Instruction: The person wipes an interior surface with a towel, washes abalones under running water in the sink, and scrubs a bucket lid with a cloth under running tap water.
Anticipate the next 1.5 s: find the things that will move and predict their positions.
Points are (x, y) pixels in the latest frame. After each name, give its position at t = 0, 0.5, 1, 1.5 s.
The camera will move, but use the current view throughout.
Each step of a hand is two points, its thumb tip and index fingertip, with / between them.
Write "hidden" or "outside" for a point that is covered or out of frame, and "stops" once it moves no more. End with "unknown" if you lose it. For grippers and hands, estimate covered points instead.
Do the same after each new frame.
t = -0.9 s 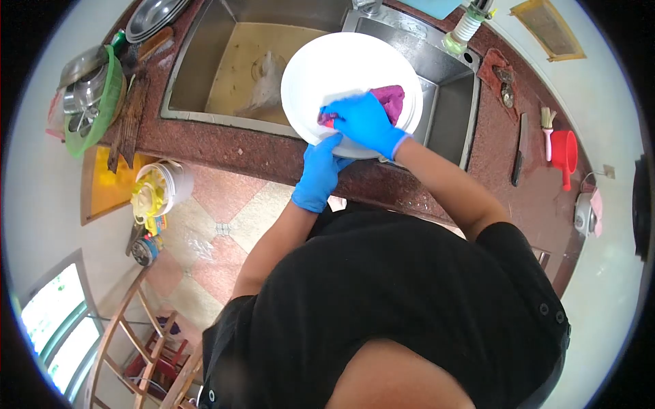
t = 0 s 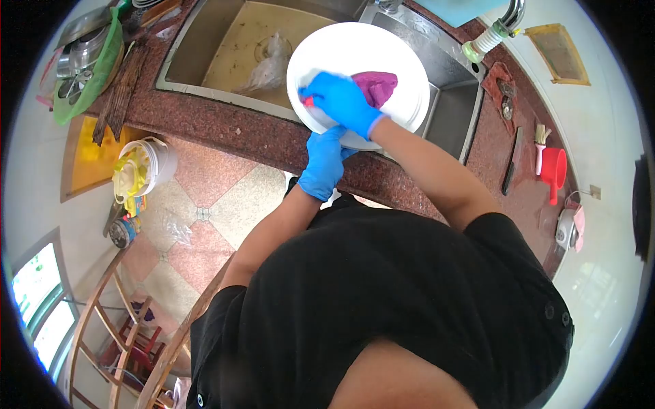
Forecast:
white round bucket lid: (358, 84) (370, 90) (377, 91) (370, 89)
magenta cleaning cloth: (366, 89) (342, 82) (397, 112) (379, 87)
left hand: (344, 124)/(342, 118) (354, 127)/(351, 119) (357, 129)/(356, 121) (330, 110)/(346, 107)
right hand: (313, 97)/(308, 94) (323, 57)/(322, 56) (350, 126)/(345, 122) (338, 71)/(332, 58)

